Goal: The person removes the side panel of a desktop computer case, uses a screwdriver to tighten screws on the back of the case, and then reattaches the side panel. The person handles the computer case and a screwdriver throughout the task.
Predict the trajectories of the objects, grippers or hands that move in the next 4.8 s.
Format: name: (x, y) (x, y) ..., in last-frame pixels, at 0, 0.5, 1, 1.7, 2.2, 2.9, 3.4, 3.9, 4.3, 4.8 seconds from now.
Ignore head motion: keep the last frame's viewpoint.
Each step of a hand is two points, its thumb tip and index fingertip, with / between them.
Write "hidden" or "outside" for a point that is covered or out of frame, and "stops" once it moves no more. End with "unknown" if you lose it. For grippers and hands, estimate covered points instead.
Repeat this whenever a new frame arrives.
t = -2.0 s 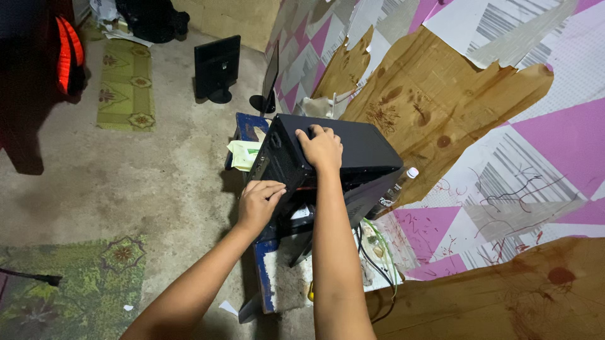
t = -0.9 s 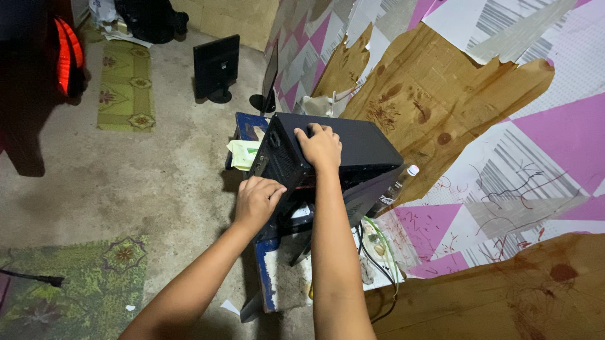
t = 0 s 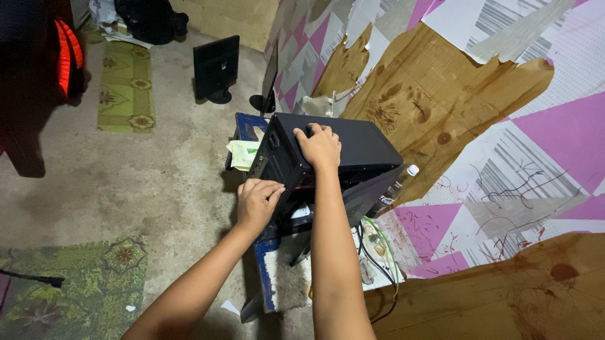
black desktop computer case: (317, 174) (316, 173) (317, 174) (317, 174) (317, 173) (316, 174) (314, 172) (315, 176) (306, 168) (309, 168)
left hand: (282, 191)/(281, 188) (282, 190)/(280, 186) (285, 189)/(281, 185) (282, 191)/(279, 187) (284, 191)/(279, 187) (283, 190)/(279, 188) (279, 186)/(276, 184) (276, 183)/(276, 180) (262, 179)/(262, 177) (263, 180)/(263, 179)
right hand: (296, 131)/(309, 127) (296, 130)/(310, 126) (295, 131)/(310, 126) (295, 131)/(309, 126) (295, 131)/(310, 126) (295, 131)/(309, 127) (346, 148)/(353, 144) (328, 167)/(343, 175) (323, 173)/(332, 169) (375, 193)/(362, 190)

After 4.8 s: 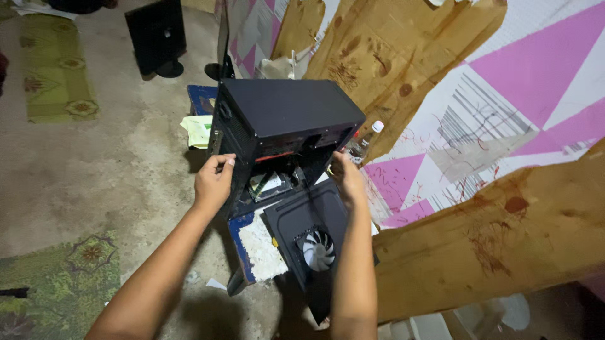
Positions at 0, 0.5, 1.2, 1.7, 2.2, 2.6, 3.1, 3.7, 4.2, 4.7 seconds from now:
black side panel with fan: (317, 246) (322, 246) (339, 213) (311, 185) (315, 186) (315, 183) (323, 173) stops
left hand: (232, 160)/(232, 159) (230, 163)/(230, 161) (229, 161)/(229, 160) (227, 161)/(228, 159) (228, 160)/(229, 157) (229, 161)/(229, 159) (241, 164)/(238, 161) (243, 167)/(240, 162) (245, 166)/(241, 161) (247, 163)/(244, 160)
right hand: (347, 157)/(335, 156) (365, 250)/(361, 266) (392, 184)/(399, 185) (351, 141)/(359, 138) (348, 134)/(361, 129) (347, 137)/(360, 135) (265, 169)/(262, 168) (268, 141)/(313, 136) (263, 142)/(308, 128) (264, 140)/(307, 122)

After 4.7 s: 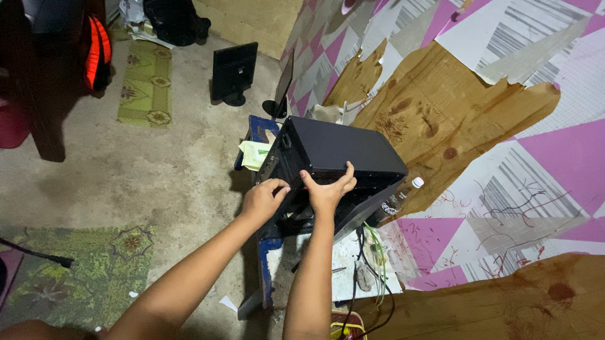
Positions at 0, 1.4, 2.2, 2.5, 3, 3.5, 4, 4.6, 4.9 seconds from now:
black desktop computer case: (326, 176) (319, 170) (315, 167) (316, 166) (321, 170) (327, 173) stops
right hand: (307, 171)/(350, 163) (315, 177)/(360, 164) (316, 177)/(361, 164) (313, 175)/(359, 164) (308, 177)/(365, 169) (322, 190)/(350, 185) (317, 187)/(351, 180) stops

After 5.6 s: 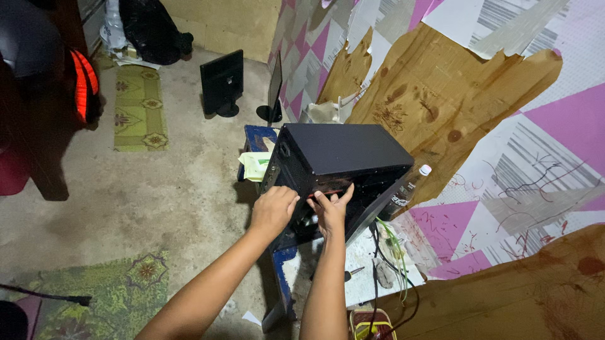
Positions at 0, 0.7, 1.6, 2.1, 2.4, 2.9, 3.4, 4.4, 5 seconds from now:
right hand: (319, 193)/(352, 183) (326, 191)/(352, 182) (330, 189)/(351, 180) stops

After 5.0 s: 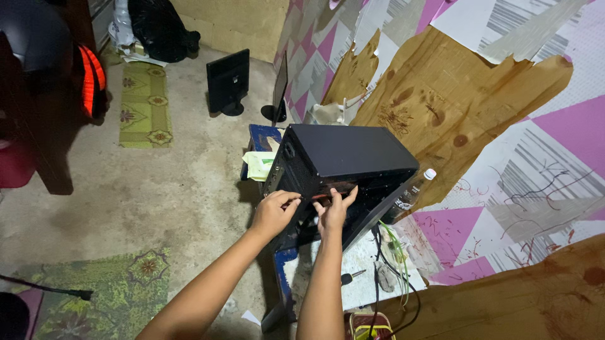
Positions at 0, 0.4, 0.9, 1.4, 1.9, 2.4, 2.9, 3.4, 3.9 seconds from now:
black desktop computer case: (332, 182) (332, 182) (331, 181) (333, 183) (327, 179) (327, 182) (330, 193) stops
black side panel with fan: (365, 218) (365, 218) (365, 218) (365, 218) (365, 218) (366, 216) (359, 215) (375, 208) (379, 204)
left hand: (298, 201)/(297, 196) (300, 202)/(298, 198) (302, 201)/(299, 198) (278, 180)/(277, 179) (266, 150)/(268, 150) (266, 156)/(269, 156) (273, 185)/(273, 182) (286, 197)/(287, 195) (286, 191)/(285, 188)
right hand: (334, 190)/(355, 183) (334, 190)/(355, 184) (333, 190)/(356, 183) (352, 177)/(361, 185) (341, 215)/(371, 204) (335, 215)/(374, 197) (345, 211)/(382, 190) (355, 208)/(384, 188) (354, 216)/(390, 190)

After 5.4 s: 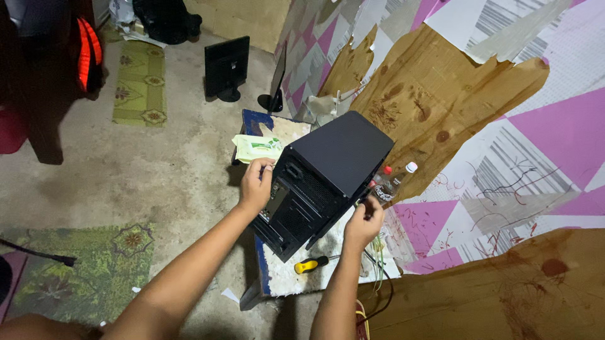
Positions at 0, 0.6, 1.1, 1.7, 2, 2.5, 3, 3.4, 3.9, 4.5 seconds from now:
black side panel with fan: (348, 206) (355, 200) (374, 243) stops
left hand: (269, 166)/(271, 163) (275, 169)/(276, 167) (286, 189)/(286, 185) (292, 194)/(291, 190) (291, 195)/(291, 191) (290, 188)/(293, 190) (290, 189)/(293, 189) (294, 190)/(295, 191) (285, 187)/(288, 187) (265, 176)/(268, 177)
right hand: (360, 205)/(368, 198) (358, 191)/(336, 181) (360, 181)/(342, 170) (358, 179)/(338, 168) (362, 172)/(345, 164) (359, 169)/(343, 165) (360, 170)/(343, 167) (361, 169)/(345, 167) (358, 169)/(347, 165) (358, 169)/(350, 165)

